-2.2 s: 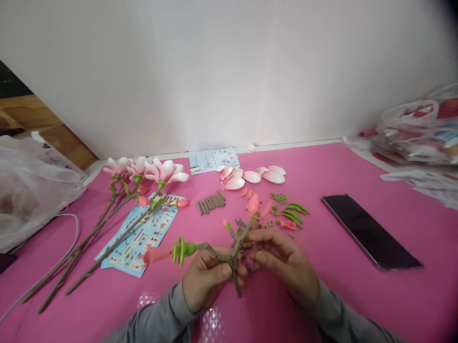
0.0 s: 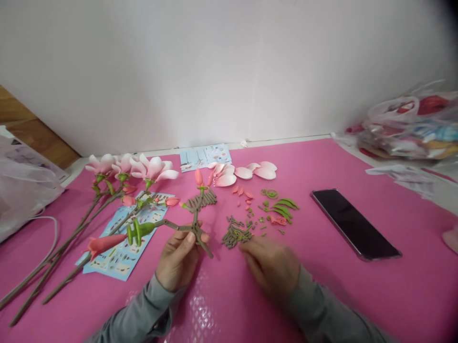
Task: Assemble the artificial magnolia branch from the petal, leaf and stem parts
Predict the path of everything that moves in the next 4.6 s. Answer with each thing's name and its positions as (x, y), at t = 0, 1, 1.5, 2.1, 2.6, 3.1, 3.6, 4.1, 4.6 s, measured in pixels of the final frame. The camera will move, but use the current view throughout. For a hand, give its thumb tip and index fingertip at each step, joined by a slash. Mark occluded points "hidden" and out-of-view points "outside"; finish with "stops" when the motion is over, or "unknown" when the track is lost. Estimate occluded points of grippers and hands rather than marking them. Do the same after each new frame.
magnolia branch with pink buds: (193, 227) (203, 232) (206, 238) (197, 229) (195, 229) (199, 234) (195, 241) (203, 246) (192, 241)
green plastic leaf: (283, 210) (283, 210) (283, 210) (283, 210) (283, 210) (284, 211) (267, 210) (228, 256) (214, 239)
left hand: (196, 232)/(200, 226) (206, 241)/(209, 232) (209, 246)/(212, 235) (201, 238)/(202, 229) (202, 237)/(202, 228) (202, 241)/(203, 230) (211, 244)/(204, 245) (217, 247)/(214, 253) (213, 238)/(206, 241)
right hand: (250, 249)/(241, 249) (253, 243)/(249, 246) (257, 235)/(254, 239) (287, 214)/(284, 216) (298, 210)/(295, 211) (290, 215)/(289, 217) (272, 217)/(273, 223) (242, 258)/(240, 264) (248, 232)/(244, 233)

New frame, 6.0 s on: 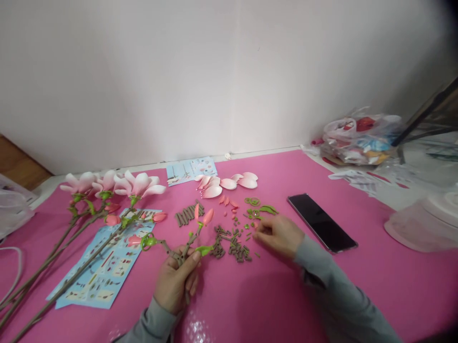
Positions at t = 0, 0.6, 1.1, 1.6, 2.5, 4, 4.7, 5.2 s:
magnolia branch with pink buds: (180, 254) (183, 258) (187, 261) (189, 262) (190, 260) (190, 263) (188, 262) (186, 263)
green plastic leaf: (204, 251) (205, 251) (211, 256) (213, 258) (213, 260) (213, 265) (212, 262) (212, 260)
small green connector peg: hidden (239, 243) (221, 254) (223, 257) (222, 260) (223, 266) (223, 261) (223, 258)
left hand: (201, 250)/(194, 256) (202, 250)/(195, 258) (206, 255)/(200, 261) (207, 256)/(206, 263) (208, 255)/(206, 267) (208, 260)/(209, 273) (204, 260)/(205, 271) (205, 259)/(203, 267)
right hand: (258, 229)/(260, 236) (244, 247)/(245, 250) (224, 260)/(225, 255) (224, 258)/(227, 257) (222, 262)/(226, 265) (224, 269)/(226, 273) (224, 264)/(226, 264) (227, 259)/(229, 263)

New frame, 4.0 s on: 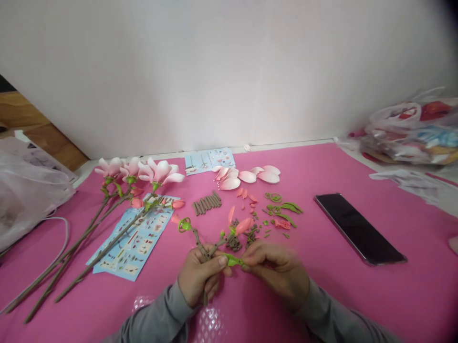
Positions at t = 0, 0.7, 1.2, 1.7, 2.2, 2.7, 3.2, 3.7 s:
left hand: (227, 254)/(227, 267) (223, 254)/(222, 264) (223, 252)/(221, 260) (227, 255)/(220, 263) (227, 256)/(221, 262) (230, 258)/(229, 271) stops
right hand: (243, 266)/(245, 270) (244, 261)/(246, 261) (246, 256)/(249, 260) (247, 255)/(249, 259) (246, 257)/(248, 262) (246, 256)/(249, 264) (246, 258)/(248, 265) (246, 267)/(251, 269)

